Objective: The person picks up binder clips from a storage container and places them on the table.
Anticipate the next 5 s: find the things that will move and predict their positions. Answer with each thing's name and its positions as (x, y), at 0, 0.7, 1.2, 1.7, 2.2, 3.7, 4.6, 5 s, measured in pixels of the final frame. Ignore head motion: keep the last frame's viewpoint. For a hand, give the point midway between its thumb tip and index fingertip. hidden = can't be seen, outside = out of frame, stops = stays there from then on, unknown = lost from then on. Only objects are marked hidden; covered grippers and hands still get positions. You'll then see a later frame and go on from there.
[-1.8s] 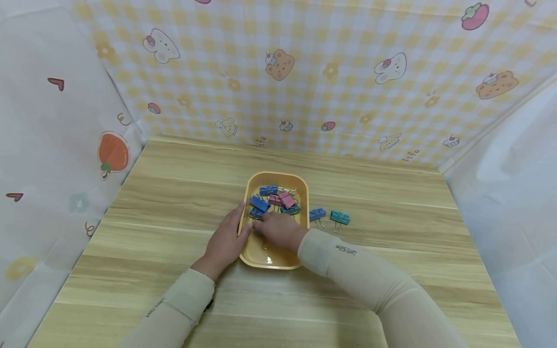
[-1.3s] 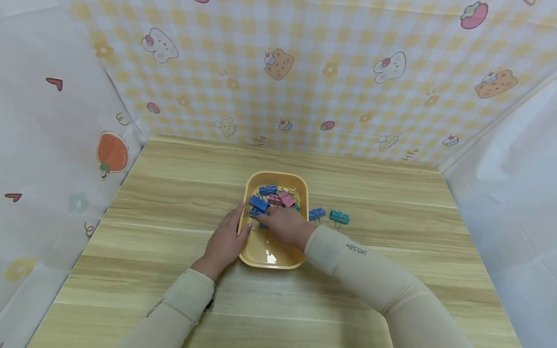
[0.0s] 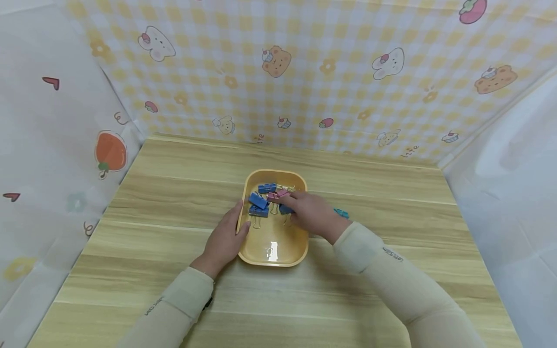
blue binder clip: (285, 210) (310, 204) (333, 202) (352, 206) (358, 212) (360, 218) stops
right hand: (280, 209) (304, 204) (327, 202) (346, 206) (353, 212) (357, 220) stops

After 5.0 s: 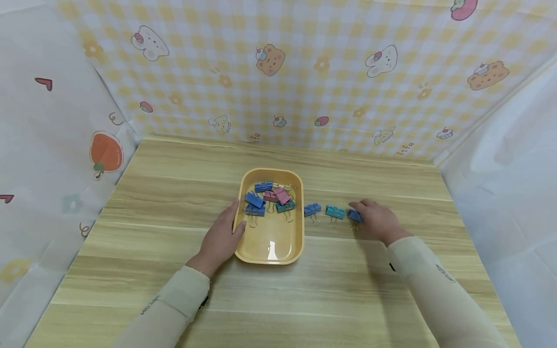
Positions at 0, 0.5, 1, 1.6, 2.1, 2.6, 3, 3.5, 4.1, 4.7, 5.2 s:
right hand: (354, 215) (347, 210) (325, 198) (297, 198) (284, 197) (278, 197) (277, 201) (277, 202) (276, 201) (277, 204) (279, 206)

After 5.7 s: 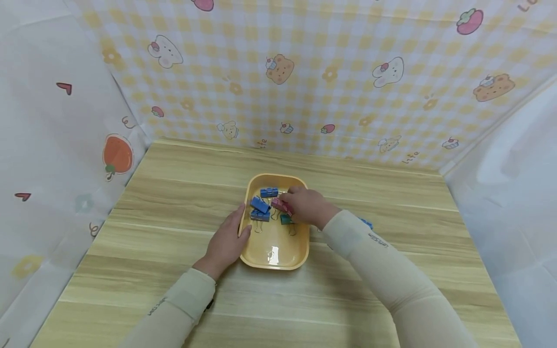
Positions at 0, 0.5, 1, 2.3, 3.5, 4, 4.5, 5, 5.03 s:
pink binder clip: (285, 204) (293, 203) (308, 198) (364, 198) (381, 214) (380, 220) stops
right hand: (282, 211) (288, 206) (301, 200) (359, 200) (379, 216) (380, 225) (380, 229) stops

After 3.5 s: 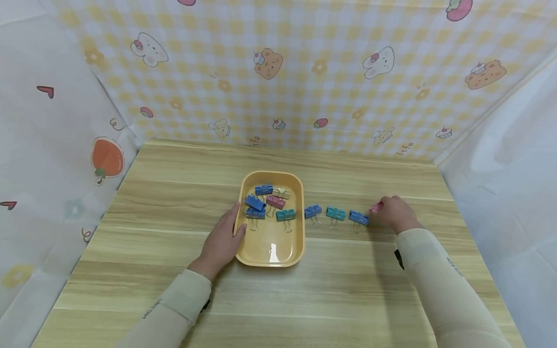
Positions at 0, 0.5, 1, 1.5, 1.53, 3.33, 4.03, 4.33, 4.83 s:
right hand: (374, 210) (375, 219) (376, 223) (376, 224) (376, 224) (336, 189) (303, 196) (288, 205) (279, 218)

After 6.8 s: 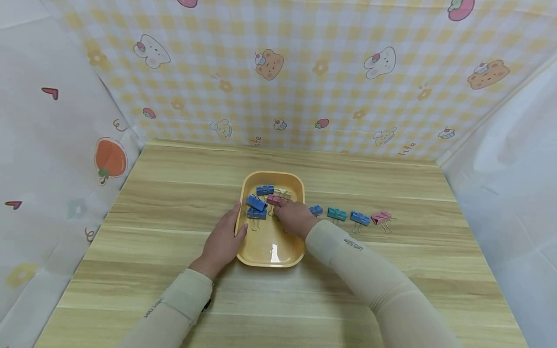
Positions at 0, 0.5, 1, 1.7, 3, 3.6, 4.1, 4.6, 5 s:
teal binder clip: (279, 217) (279, 218) (279, 218) (301, 202) (358, 196) (377, 199) (391, 202) (399, 205) (401, 207)
right hand: (278, 222) (276, 221) (274, 221) (294, 204) (354, 196) (375, 200) (384, 205) (395, 207) (397, 208)

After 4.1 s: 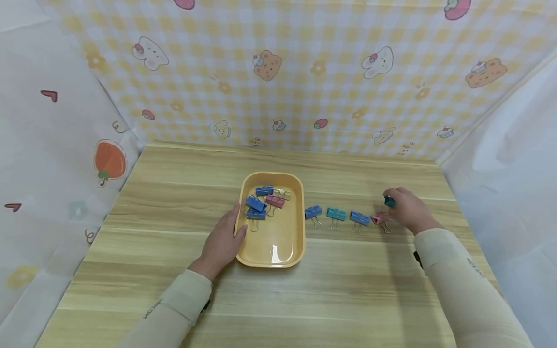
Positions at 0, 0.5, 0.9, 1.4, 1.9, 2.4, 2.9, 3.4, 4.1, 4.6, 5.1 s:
teal binder clip: (390, 201) (398, 204) (401, 206) (404, 208) (400, 215) stops
right hand: (383, 204) (394, 207) (396, 207) (399, 210) (396, 217) (397, 218) (398, 220) (403, 214) (385, 200) (353, 187) (317, 190)

